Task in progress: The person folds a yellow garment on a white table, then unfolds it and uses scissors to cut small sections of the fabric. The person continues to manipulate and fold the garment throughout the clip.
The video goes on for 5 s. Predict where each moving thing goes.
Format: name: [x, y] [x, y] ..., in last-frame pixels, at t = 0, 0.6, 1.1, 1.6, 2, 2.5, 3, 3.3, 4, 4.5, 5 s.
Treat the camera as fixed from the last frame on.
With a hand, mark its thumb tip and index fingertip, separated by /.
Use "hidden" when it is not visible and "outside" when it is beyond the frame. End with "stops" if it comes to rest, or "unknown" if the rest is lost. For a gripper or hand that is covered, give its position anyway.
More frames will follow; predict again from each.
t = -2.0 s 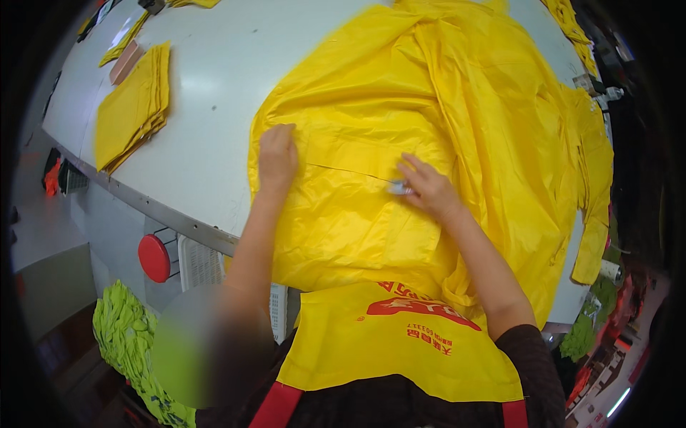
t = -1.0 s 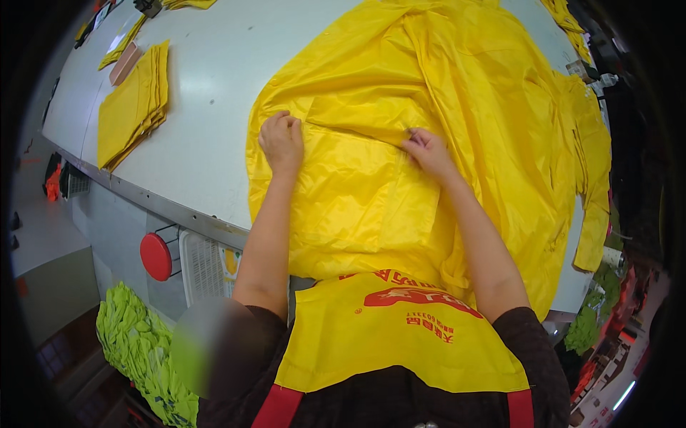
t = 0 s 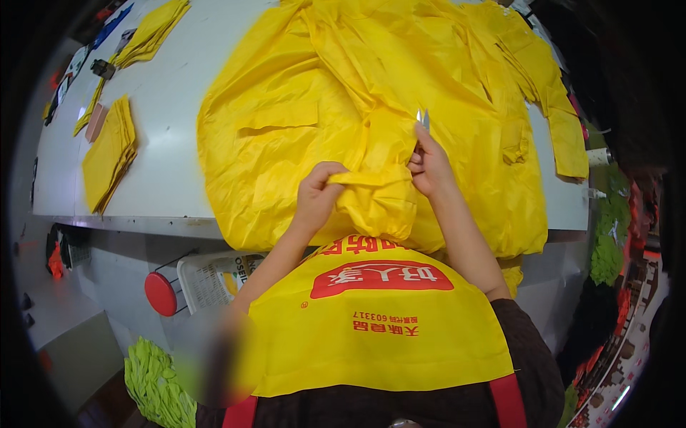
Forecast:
yellow raincoat jacket: [370, 123] [360, 124] [357, 131] stops
small thread snip scissors: [423, 121] [374, 141] [374, 183] [385, 166] [361, 205] [387, 215] [378, 194] [373, 192] [371, 191] [367, 193] [393, 184]
left hand: [342, 187]/[346, 172] [309, 171]/[332, 159] [351, 200]/[350, 195] [337, 186]/[340, 191] [340, 182]/[342, 194] [340, 182]/[346, 193] [341, 181]/[344, 194] [340, 180]/[347, 193] [342, 180]/[352, 190] [341, 180]/[349, 189] [340, 203]/[350, 198]
right hand: [415, 131]/[416, 136] [359, 161]/[357, 162] [366, 199]/[359, 194] [373, 191]/[368, 178] [372, 199]/[365, 190] [383, 232]/[385, 217] [383, 207]/[391, 188] [378, 206]/[386, 187] [377, 204]/[387, 187] [375, 202]/[389, 191] [377, 204]/[382, 187]

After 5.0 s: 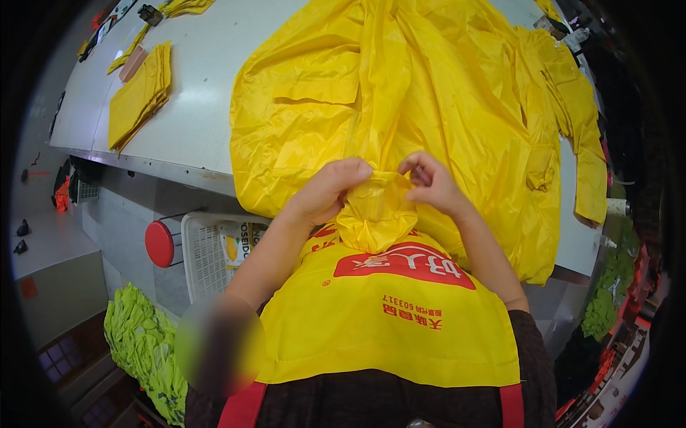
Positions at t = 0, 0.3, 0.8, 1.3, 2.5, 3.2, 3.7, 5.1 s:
yellow raincoat jacket: [393, 118] [395, 118] [411, 102] [416, 126] [376, 123] [398, 116] [413, 135] [416, 124]
small thread snip scissors: [418, 177] [402, 174] [417, 113] hidden [459, 180] [385, 104] [494, 102] [547, 180]
left hand: [364, 181]/[374, 178] [345, 213]/[346, 185] [360, 176]/[361, 164] [142, 129]/[137, 130] [252, 190]/[243, 184] [314, 200]/[326, 199] [284, 260]/[275, 244] [403, 193]/[392, 165]
right hand: [399, 192]/[407, 177] [383, 185]/[402, 182] [395, 116]/[408, 120] [476, 179]/[480, 173] [450, 178]/[450, 169] [378, 105]/[370, 108] [484, 97]/[466, 86] [538, 174]/[543, 174]

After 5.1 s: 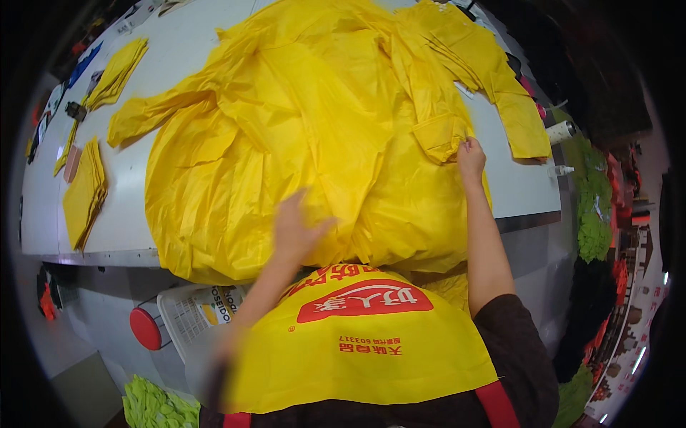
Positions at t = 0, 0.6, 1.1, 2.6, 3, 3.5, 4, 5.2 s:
yellow raincoat jacket: [316, 144] [302, 148] [294, 147] [290, 135] [290, 135] stops
small thread snip scissors: [467, 142] [441, 175] [422, 157] [362, 188] [386, 215] [378, 185] [367, 185] [368, 181]
left hand: [313, 217]/[293, 194] [229, 222]/[222, 202] [338, 193]/[334, 160] [337, 174]/[341, 193] [334, 181]/[343, 194] [343, 204]/[354, 189] [344, 208]/[357, 193] [336, 183]/[350, 187]
right hand: [455, 140]/[462, 138] [422, 176]/[422, 173] [390, 164]/[390, 150] [355, 187]/[356, 177] [362, 222]/[361, 213] [380, 196]/[384, 180] [371, 198]/[375, 178] [372, 195]/[379, 176]

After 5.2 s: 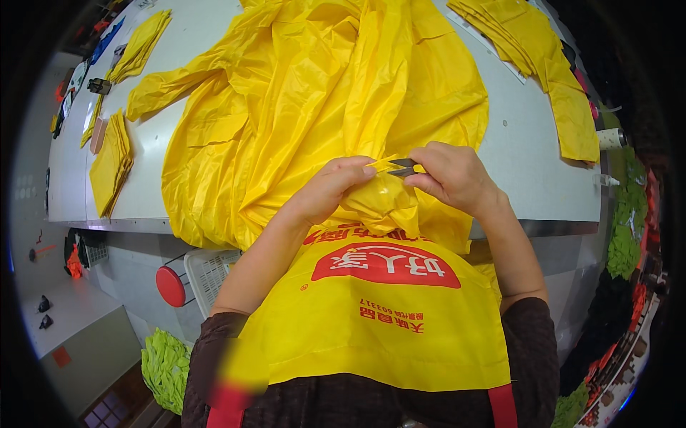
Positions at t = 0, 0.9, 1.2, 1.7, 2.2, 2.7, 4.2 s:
yellow raincoat jacket: [324, 116] [323, 116] [324, 111] [330, 110] [346, 106] [358, 108] [360, 100]
small thread snip scissors: [405, 168] [433, 137] [410, 157] [345, 168] [392, 178] [419, 186] [421, 148]
left hand: [371, 166]/[385, 171] [371, 161]/[383, 175] [350, 147]/[366, 153] [315, 127]/[310, 128] [315, 143]/[311, 140] [355, 199]/[348, 190] [321, 180]/[318, 171]
right hand: [409, 184]/[418, 163] [425, 153]/[424, 138] [386, 169]/[393, 159] [333, 178]/[344, 171] [372, 186]/[382, 171] [383, 209]/[400, 196] [413, 159]/[418, 149]

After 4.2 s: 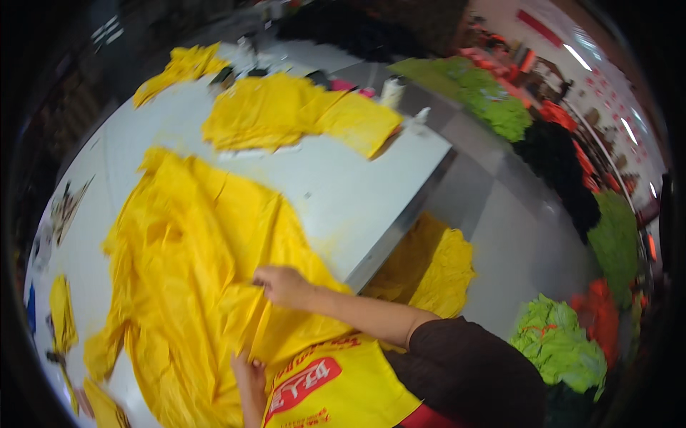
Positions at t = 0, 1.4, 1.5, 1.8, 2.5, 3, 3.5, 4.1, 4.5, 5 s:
yellow raincoat jacket: [209, 284] [212, 310] [211, 314] [204, 311] [203, 301] [208, 273] [210, 272] [210, 280] [214, 272] [210, 277]
small thread snip scissors: [258, 282] hidden hidden [278, 241] [268, 195] [263, 210] [257, 226] [242, 191] [252, 195] [296, 192]
left hand: [239, 348]/[234, 344] [188, 396]/[175, 390] [186, 395]/[172, 389] [230, 319]/[209, 309] [218, 280]/[198, 273] [220, 260]/[206, 250] [208, 274]/[202, 266] [216, 264]/[212, 264] [215, 259]/[212, 261] [209, 269]/[208, 272]
right hand: [261, 293]/[257, 285] [381, 318]/[389, 317] [383, 298]/[391, 300] [283, 245]/[285, 253] [268, 203]/[258, 200] [277, 194]/[267, 190] [273, 225]/[266, 221] [248, 203]/[257, 201] [259, 208]/[264, 205] [299, 204]/[303, 207]

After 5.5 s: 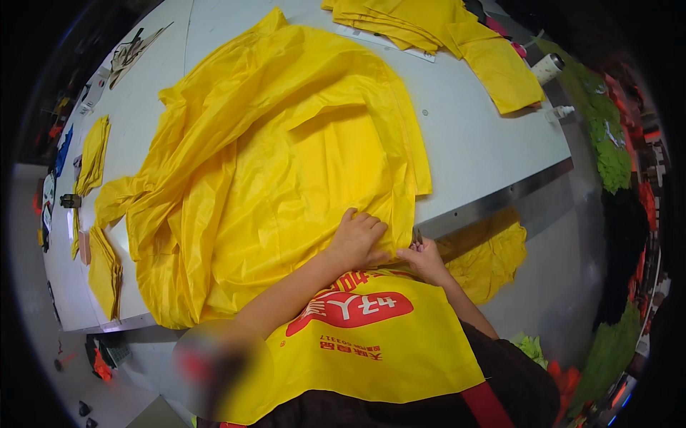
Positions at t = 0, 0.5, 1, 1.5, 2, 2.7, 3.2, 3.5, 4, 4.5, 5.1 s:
yellow raincoat jacket: [273, 177] [247, 216] [240, 213] [245, 202] [224, 198] [228, 222] [213, 313] [227, 393] outside [134, 251] [219, 183]
small thread snip scissors: [416, 240] [417, 245] [405, 211] [409, 196] [465, 138] [476, 142] stops
left hand: [387, 243]/[382, 229] [269, 191]/[277, 205] [234, 195]/[240, 201] [231, 204]/[237, 212] [235, 331]/[236, 330] [296, 213]/[278, 191] [271, 382]/[266, 374] outside outside unknown
right hand: [398, 247]/[396, 239] [400, 253]/[406, 249] [397, 209]/[388, 213] [400, 199]/[396, 201] [459, 152]/[465, 140] [461, 294]/[444, 290] [231, 257]/[223, 255] [219, 308]/[216, 291] [281, 382]/[287, 370] unknown

